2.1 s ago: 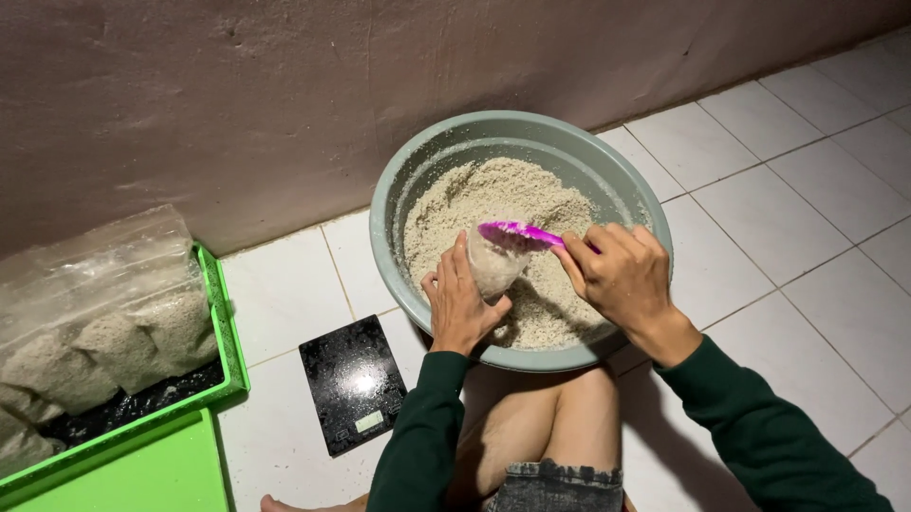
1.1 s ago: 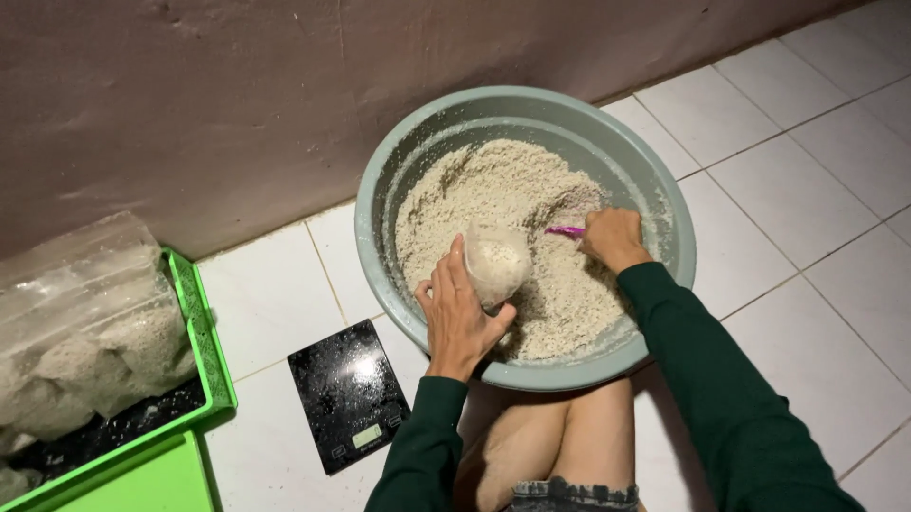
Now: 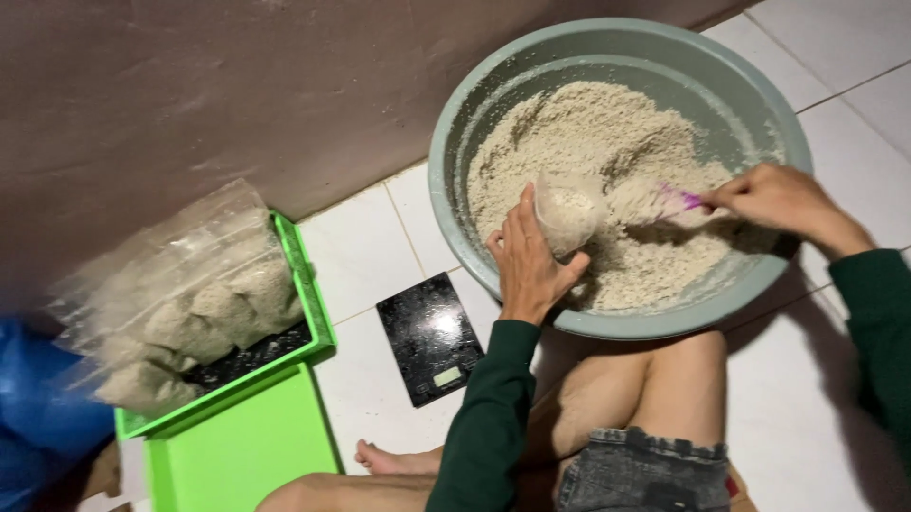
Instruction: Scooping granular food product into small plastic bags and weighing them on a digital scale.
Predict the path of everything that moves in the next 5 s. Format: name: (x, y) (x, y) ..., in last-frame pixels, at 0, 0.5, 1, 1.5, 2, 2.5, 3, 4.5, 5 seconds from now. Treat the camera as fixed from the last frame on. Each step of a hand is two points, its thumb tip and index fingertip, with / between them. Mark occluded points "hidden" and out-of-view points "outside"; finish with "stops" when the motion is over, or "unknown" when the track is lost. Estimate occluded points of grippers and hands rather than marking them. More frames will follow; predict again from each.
purple plastic scoop: (680, 201) (670, 156) (620, 172) (633, 169) (672, 239) (697, 231) stops
small clear zip bag of grains: (568, 215) (573, 209) (566, 208) (563, 210) (560, 210) (549, 236) (567, 221) (432, 207) (388, 334)
left hand: (589, 252)/(530, 185) (593, 250)/(532, 187) (577, 257)/(527, 184) (577, 253)/(525, 181) (584, 236)/(527, 181) (524, 202)/(526, 193) (531, 180)/(530, 183) (392, 205)/(387, 209) (362, 335)/(361, 335)
right hand: (708, 197)/(719, 211) (712, 168)/(717, 170) (661, 185)/(662, 184) (683, 179)/(690, 173) (694, 250)/(701, 247) (582, 246)/(584, 239) (607, 221)/(608, 226) (478, 190)/(485, 193) (413, 308)/(412, 310)

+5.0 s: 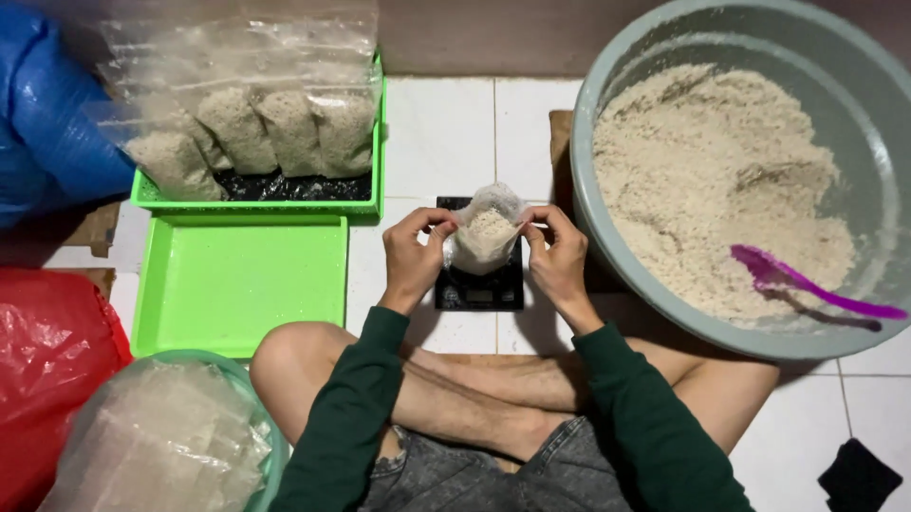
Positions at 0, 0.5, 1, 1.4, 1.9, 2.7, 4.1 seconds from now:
purple plastic scoop: (806, 286) (806, 286) (806, 286) (806, 286) (806, 286) (806, 286) (774, 267)
small clear zip bag of grains: (485, 232) (492, 232) (494, 237) (501, 242) (494, 228) (517, 236) (722, 204)
left hand: (458, 220)/(458, 220) (457, 235)/(464, 227) (429, 250)/(442, 234) (434, 255)/(445, 232) (464, 261)/(460, 188) (498, 216)/(492, 215) (693, 243)/(715, 150)
right hand: (522, 219)/(522, 220) (530, 229)/(526, 222) (521, 239)/(517, 223) (512, 234)/(510, 222) (538, 219)/(528, 212) (549, 247)/(556, 246) (828, 279)/(828, 293)

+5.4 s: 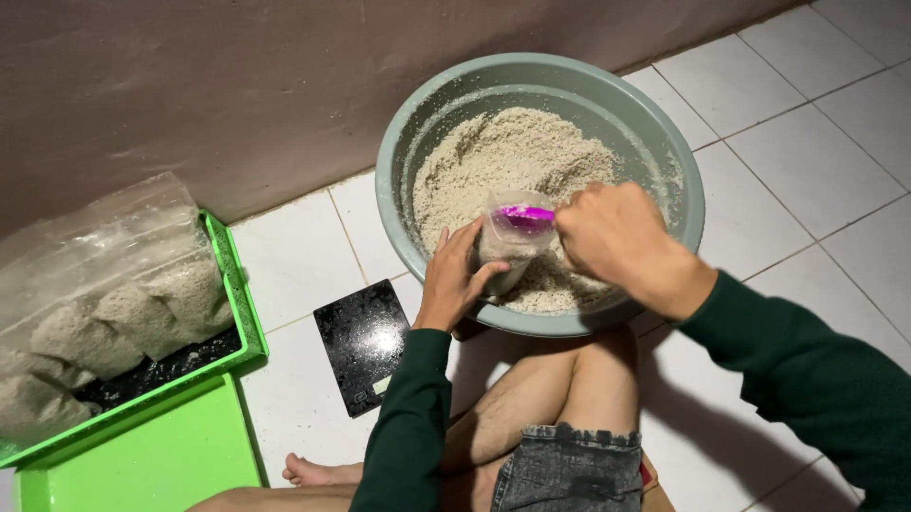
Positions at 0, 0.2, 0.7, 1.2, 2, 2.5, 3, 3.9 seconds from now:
purple plastic scoop: (541, 216) (545, 216) (552, 216) (569, 194) (614, 195) (572, 230) stops
small clear zip bag of grains: (514, 242) (516, 244) (518, 247) (518, 240) (509, 241) (504, 248) (492, 251) (336, 311)
left hand: (510, 270)/(483, 217) (507, 266)/(482, 221) (507, 267)/(483, 225) (509, 261)/(481, 224) (495, 258)/(477, 224) (478, 260)/(476, 223) (463, 243)/(459, 236) (306, 319)/(305, 315)
right hand: (581, 223)/(584, 226) (579, 219)/(598, 220) (587, 205)/(591, 208) (613, 188)/(607, 192) (639, 214)/(645, 212) (529, 271)/(533, 256) (530, 253)/(529, 247) (362, 288)/(372, 292)

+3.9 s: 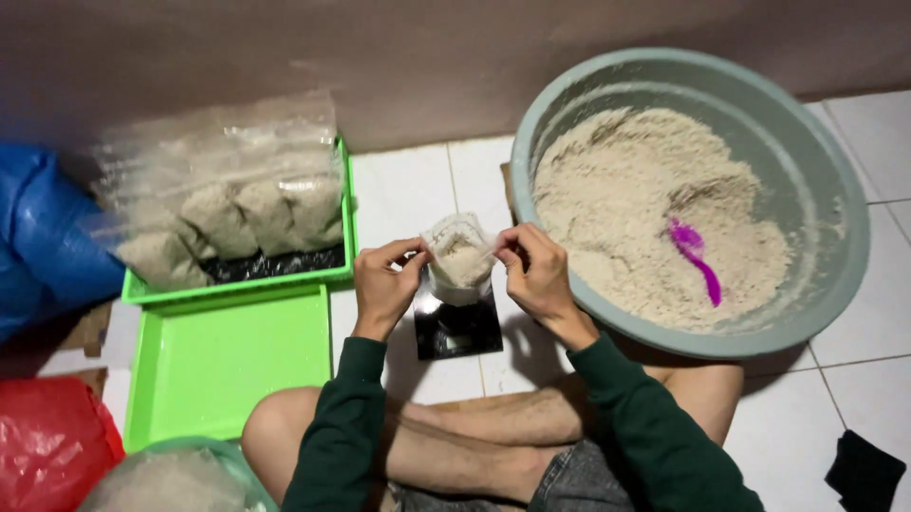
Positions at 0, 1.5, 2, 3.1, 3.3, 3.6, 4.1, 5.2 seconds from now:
small clear zip bag of grains: (460, 259) (468, 296) (467, 297) (447, 276) (449, 273) (444, 286) stops
left hand: (426, 259)/(430, 254) (405, 316)/(417, 290) (409, 315)/(416, 292) (454, 321)/(440, 245) (459, 311)/(445, 254) (453, 298)/(446, 270) (444, 281)/(440, 275) (437, 277)/(432, 277)
right hand: (493, 245)/(500, 251) (487, 296)/(487, 295) (486, 292)/(488, 289) (461, 308)/(475, 252) (452, 303)/(468, 244) (453, 289)/(466, 247) (451, 277)/(468, 246) (440, 279)/(468, 230)

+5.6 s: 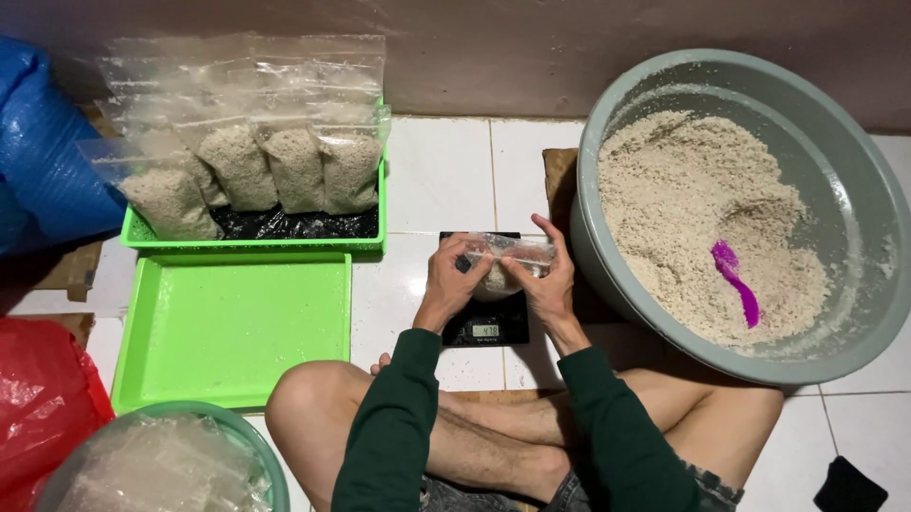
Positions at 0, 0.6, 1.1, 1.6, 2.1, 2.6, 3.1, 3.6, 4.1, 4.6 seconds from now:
right hand: (497, 264)/(532, 218) (498, 264)/(535, 221) (506, 262)/(543, 223) (520, 264)/(558, 229) (522, 261)/(563, 244) (527, 261)/(569, 244) (538, 265)/(574, 247) (535, 263)/(571, 245) (528, 264)/(565, 245) (510, 265)/(547, 238)

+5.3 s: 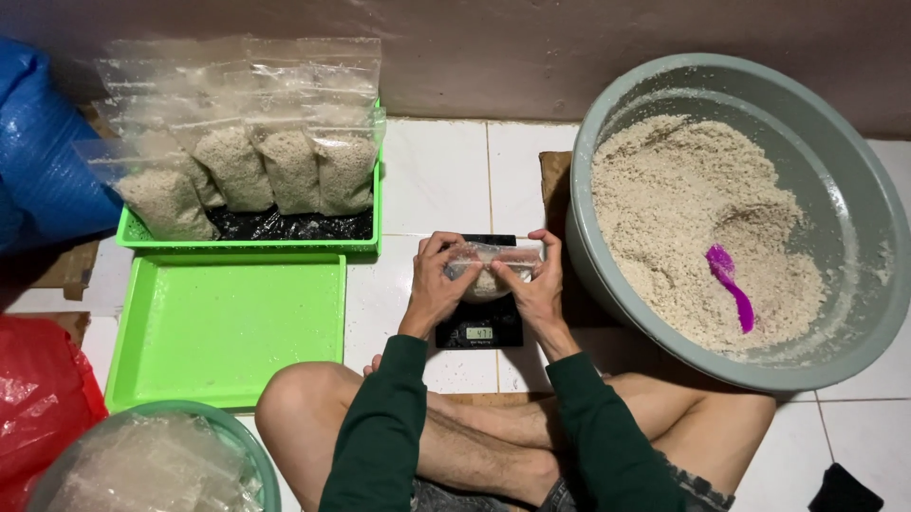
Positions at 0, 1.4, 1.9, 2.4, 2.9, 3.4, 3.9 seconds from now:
small clear zip bag of grains: (490, 270) (492, 270) (494, 269) (493, 269) (490, 270) (481, 270) (472, 283)
left hand: (483, 268)/(476, 261) (473, 260)/(468, 255) (473, 262)/(467, 255) (471, 264)/(466, 256) (465, 261)/(460, 258) (493, 304)/(450, 249) (484, 317)/(437, 258)
right hand: (493, 267)/(529, 233) (511, 265)/(542, 235) (525, 264)/(556, 234) (529, 265)/(558, 249) (527, 266)/(553, 248) (512, 282)/(522, 279) (500, 299)/(512, 291)

